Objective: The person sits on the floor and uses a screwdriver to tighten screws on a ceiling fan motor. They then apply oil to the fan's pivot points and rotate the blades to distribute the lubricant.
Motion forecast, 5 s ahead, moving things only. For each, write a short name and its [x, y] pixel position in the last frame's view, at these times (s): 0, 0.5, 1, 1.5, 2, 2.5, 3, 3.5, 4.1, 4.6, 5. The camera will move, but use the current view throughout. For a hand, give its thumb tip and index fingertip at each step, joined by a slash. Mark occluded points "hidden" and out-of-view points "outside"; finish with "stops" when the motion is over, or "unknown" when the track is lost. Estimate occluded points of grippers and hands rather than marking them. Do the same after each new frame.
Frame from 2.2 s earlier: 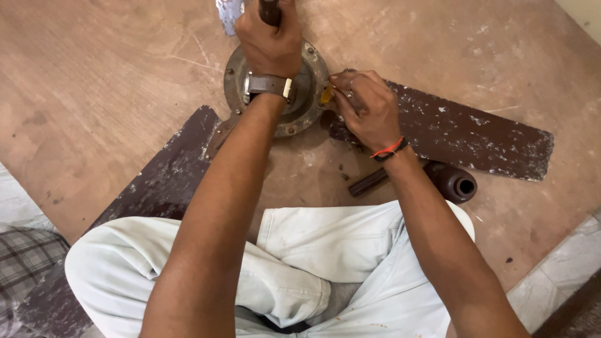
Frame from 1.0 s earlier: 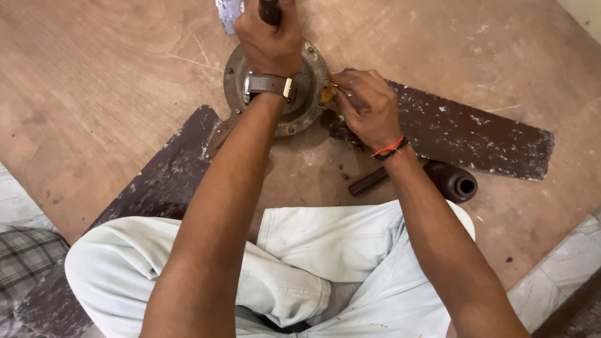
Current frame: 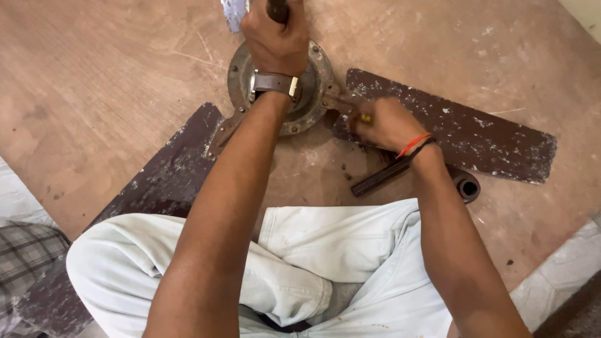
yellow screwdriver: [365, 118] hidden hidden hidden hidden [379, 149] [371, 120] [363, 95] hidden hidden hidden
small metal screw: [347, 176] [347, 176] [347, 176] [347, 176] [345, 150] [342, 120] [340, 91] [335, 86] [330, 86] stops
right hand: [356, 129]/[355, 121] [344, 174]/[348, 165] [350, 166]/[348, 162] [349, 171]/[354, 162] [338, 178]/[341, 172] [343, 119]/[335, 124] [345, 95]/[350, 93] [342, 89]/[340, 81] [331, 91]/[329, 84] stops

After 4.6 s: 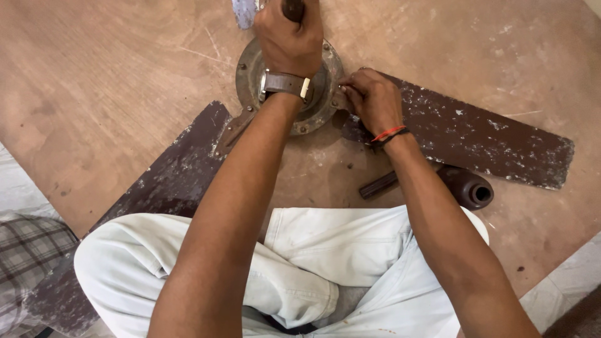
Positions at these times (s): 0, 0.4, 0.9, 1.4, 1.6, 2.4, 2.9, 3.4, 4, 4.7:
yellow screwdriver: hidden hidden hidden hidden hidden hidden hidden hidden [387, 87] [380, 73]
right hand: [347, 90]/[343, 81] [346, 89]/[343, 80] [341, 86]/[348, 84] [345, 93]/[343, 86] [343, 88]/[348, 86] [345, 90]/[347, 84] [343, 88]/[349, 84] [341, 89]/[352, 81] [387, 60]/[388, 40] [369, 71]/[380, 38]

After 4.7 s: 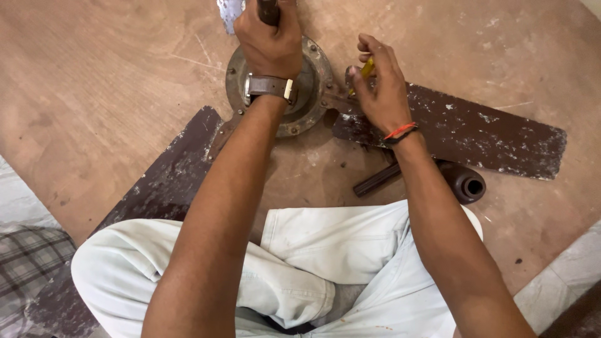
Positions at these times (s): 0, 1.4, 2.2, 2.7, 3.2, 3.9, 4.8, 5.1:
yellow screwdriver: [364, 71] [335, 81] [338, 74] [338, 73] [336, 77] [335, 72] [337, 73] [336, 77]
right hand: [353, 69]/[362, 37] [338, 72]/[336, 44] [347, 65]/[348, 52] [351, 67]/[346, 57] [343, 68]/[342, 58] [345, 71]/[340, 57] [346, 67]/[347, 60] [346, 71]/[348, 65]

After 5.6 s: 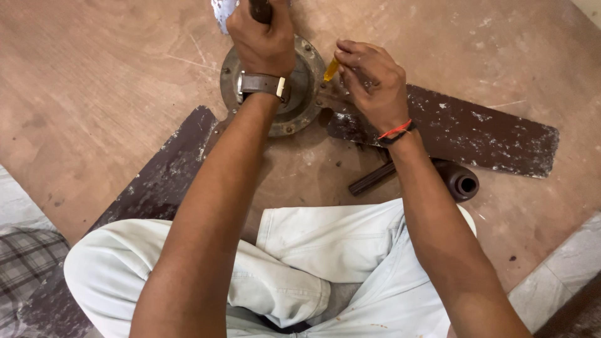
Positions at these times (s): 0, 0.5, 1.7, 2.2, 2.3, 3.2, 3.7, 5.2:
yellow screwdriver: [332, 69] [330, 67] [328, 73] [331, 69] [330, 72] [338, 77] [344, 84] [335, 73]
right hand: [345, 69]/[340, 57] [343, 64]/[339, 53] [338, 71]/[334, 54] [340, 67]/[332, 42] [339, 69]/[332, 46] [332, 77]/[349, 69] [332, 79]/[362, 80] [340, 68]/[344, 56]

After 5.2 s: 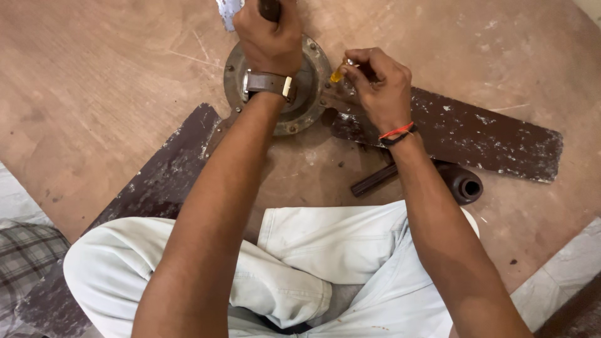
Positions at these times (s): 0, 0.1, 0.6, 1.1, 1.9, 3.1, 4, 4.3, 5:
yellow screwdriver: [340, 72] [339, 74] [344, 81] [346, 84] [344, 75] [343, 77] stops
right hand: [346, 67]/[349, 55] [343, 67]/[354, 60] [338, 73]/[375, 76] [343, 66]/[374, 86] [337, 76]/[343, 51] [354, 64]/[358, 43] [341, 73]/[343, 63] [339, 74]/[339, 51] [336, 74]/[339, 46]

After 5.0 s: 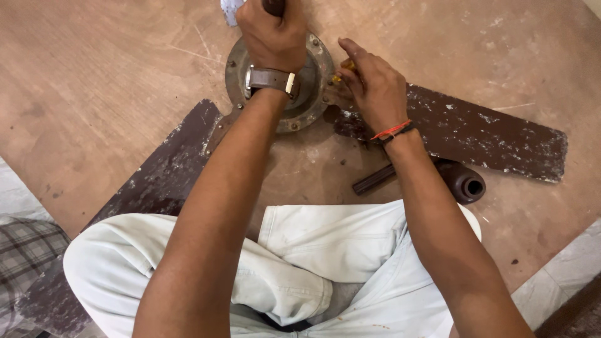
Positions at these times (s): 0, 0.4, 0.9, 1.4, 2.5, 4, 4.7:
yellow screwdriver: [343, 71] [346, 71] [344, 73] [347, 74] [342, 82] [339, 88] [336, 84]
right hand: [340, 70]/[344, 41] [350, 70]/[351, 56] [337, 73]/[351, 64] [341, 71]/[353, 59] [337, 78]/[348, 65] [336, 87]/[344, 76] [340, 75]/[339, 59]

